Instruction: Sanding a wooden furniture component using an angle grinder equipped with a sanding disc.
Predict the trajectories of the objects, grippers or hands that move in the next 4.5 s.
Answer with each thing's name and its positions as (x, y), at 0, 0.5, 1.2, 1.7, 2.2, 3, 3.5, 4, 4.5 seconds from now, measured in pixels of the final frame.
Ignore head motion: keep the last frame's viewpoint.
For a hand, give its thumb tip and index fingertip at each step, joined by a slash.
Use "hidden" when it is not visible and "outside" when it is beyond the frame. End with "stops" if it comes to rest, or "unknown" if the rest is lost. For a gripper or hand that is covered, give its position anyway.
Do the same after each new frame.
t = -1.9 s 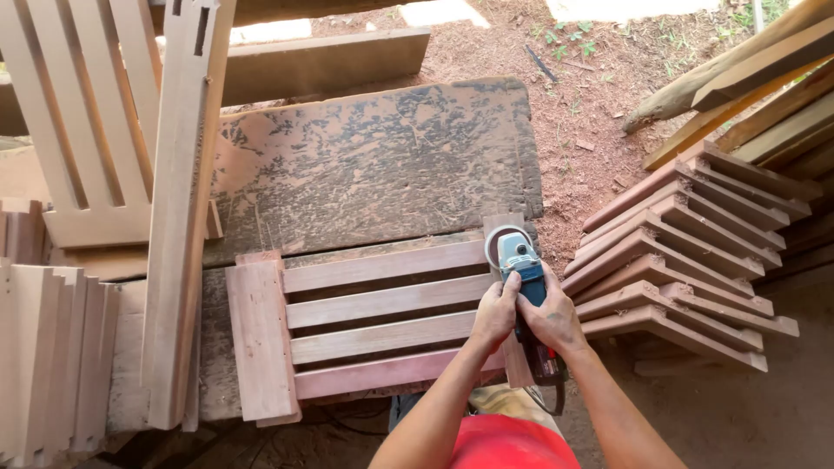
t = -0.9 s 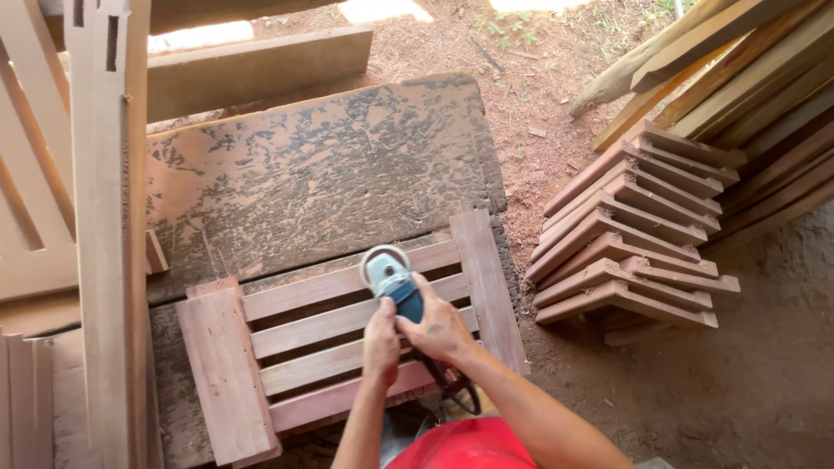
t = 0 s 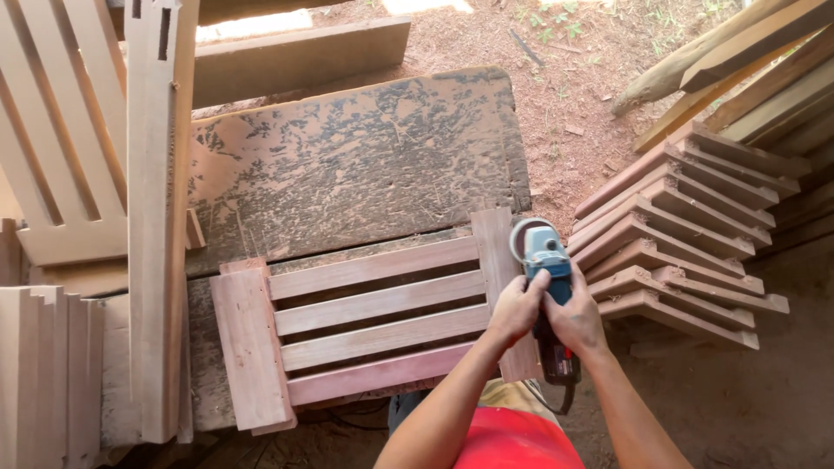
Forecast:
blue angle grinder with sanding disc: (553, 292) (521, 290) (487, 303) (548, 294) (458, 286) (419, 315) (672, 337) (656, 344) (641, 350)
slatted wooden panel with one pink slat: (378, 320) (378, 320) (378, 320) (378, 320) (378, 320) (378, 320) (415, 306) (406, 294) (387, 270)
left hand: (551, 273)/(544, 290) (512, 275)/(515, 293) (476, 289)/(485, 301) (541, 277)/(537, 293) (444, 276)/(458, 293) (402, 332)/(412, 321) (439, 362)/(437, 335) (431, 344)/(435, 324) (388, 321)/(392, 313)
right hand: (531, 289)/(559, 260) (502, 291)/(524, 252) (469, 311)/(486, 268) (529, 291)/(554, 258) (438, 291)/(457, 249) (412, 338)/(416, 301) (685, 333)/(693, 293) unknown

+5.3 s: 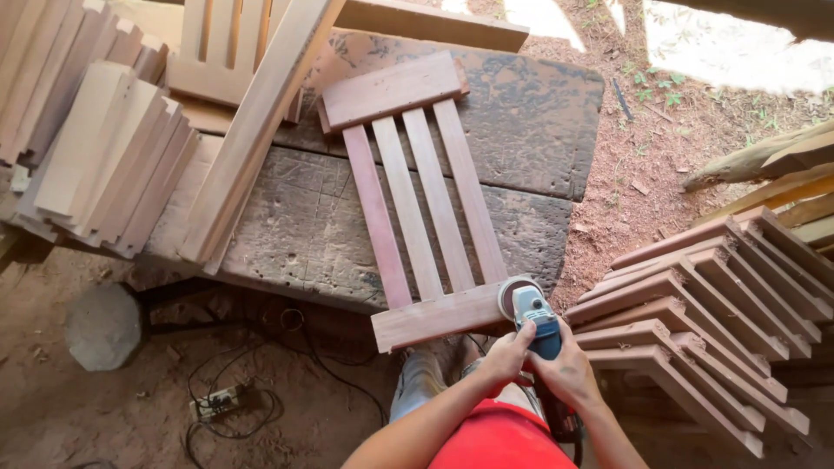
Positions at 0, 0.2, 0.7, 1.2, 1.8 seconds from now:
blue angle grinder with sanding disc: (545, 344) (531, 341) (475, 339) (411, 352) (513, 337)
left hand: (529, 324)/(538, 345) (511, 321)/(526, 344) (456, 317)/(474, 339) (387, 344)/(417, 348) (490, 322)/(510, 337)
right hand: (526, 354)/(550, 319) (514, 348)/(537, 318) (451, 344)/(480, 310) (398, 368)/(417, 319) (497, 345)/(516, 306)

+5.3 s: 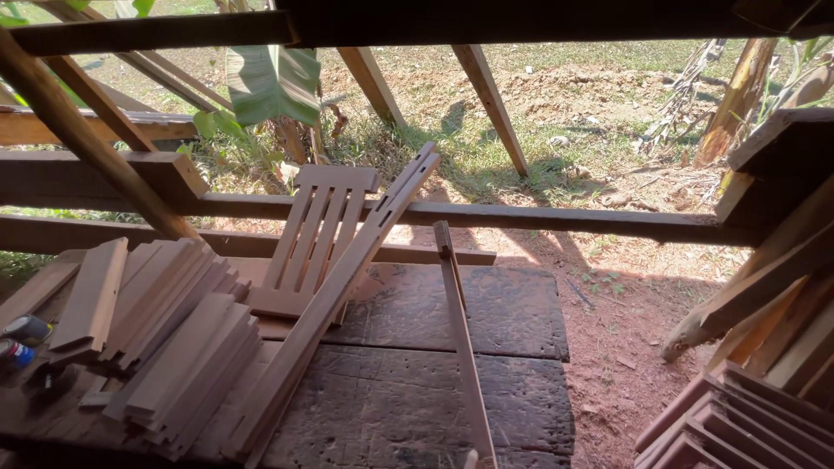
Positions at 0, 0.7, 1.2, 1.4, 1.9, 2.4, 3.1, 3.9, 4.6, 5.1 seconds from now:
slatted wooden panel with one pink slat: hidden (479, 366) (496, 355) (502, 380) (489, 393) (492, 401) (468, 374) (461, 374) stops

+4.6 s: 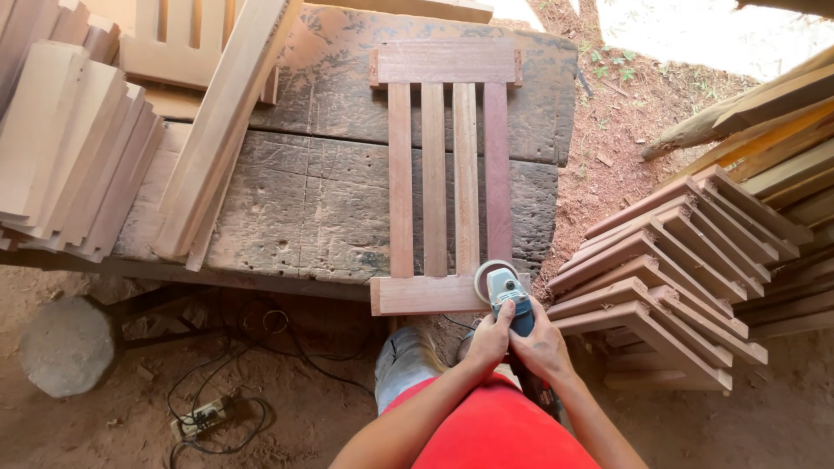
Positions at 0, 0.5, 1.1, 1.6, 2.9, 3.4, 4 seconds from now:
blue angle grinder with sanding disc: (520, 323) (503, 325) (513, 325) (510, 329) (529, 327) (568, 330) (512, 328)
left hand: (516, 302)/(516, 319) (495, 303)/(503, 321) (505, 303)/(510, 319) (493, 310)/(508, 325) (518, 305)/(525, 320) (561, 310)/(551, 328) (501, 307)/(504, 320)
right hand: (501, 322)/(522, 294) (483, 326)/(504, 296) (491, 328)/(513, 297) (495, 335)/(514, 300) (511, 329)/(530, 298) (552, 327)/(577, 304) (497, 333)/(513, 298)

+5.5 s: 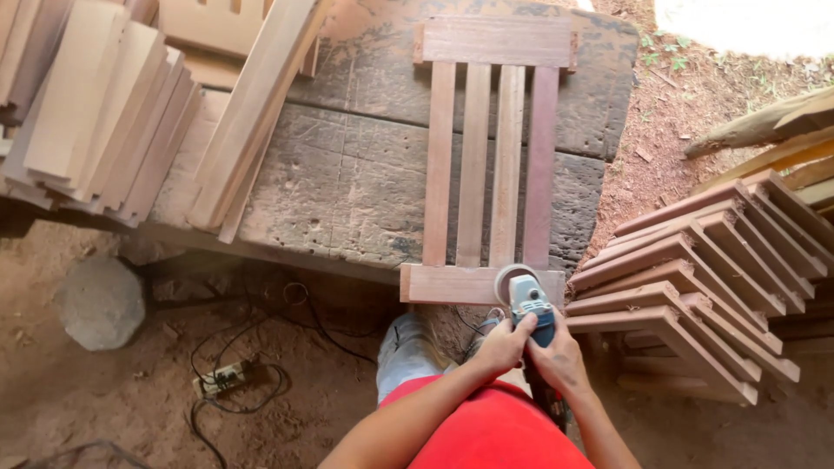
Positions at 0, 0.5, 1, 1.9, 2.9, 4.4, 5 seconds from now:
blue angle grinder with sanding disc: (540, 332) (486, 312) (457, 310) (501, 323) (512, 337) (537, 336) (533, 334)
left hand: (530, 318)/(530, 332) (478, 300)/(482, 319) (447, 300)/(457, 315) (489, 303)/(495, 321) (504, 323)/(500, 337) (522, 318)/(522, 339) (512, 318)/(515, 337)
right hand: (526, 335)/(548, 308) (462, 313)/(485, 280) (433, 316)/(455, 282) (479, 322)/(502, 289) (495, 339)/(515, 306) (524, 335)/(545, 305) (523, 333)/(544, 304)

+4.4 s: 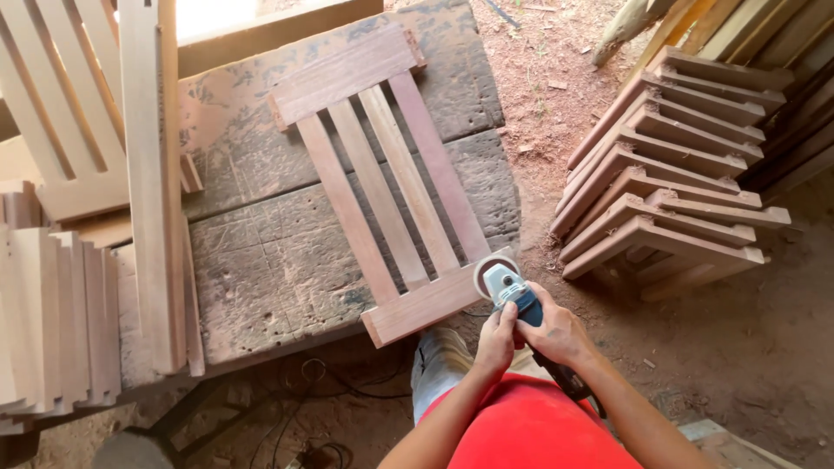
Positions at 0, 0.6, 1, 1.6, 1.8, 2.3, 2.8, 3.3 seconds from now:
blue angle grinder with sanding disc: (530, 315) (524, 316) (529, 318) (539, 311) (553, 309) (491, 324) (469, 329) (461, 335)
left hand: (511, 303)/(520, 321) (500, 309)/(512, 324) (504, 308)/(516, 322) (520, 296)/(526, 319) (539, 295)/(539, 314) (470, 324)/(486, 329) (449, 332)/(466, 331) (439, 340)/(460, 332)
right hand: (514, 324)/(525, 283) (511, 322)/(523, 283) (515, 322)/(528, 284) (517, 314)/(533, 279) (533, 306)/(554, 277) (481, 335)/(488, 291) (460, 343)/(464, 295) (451, 350)/(459, 300)

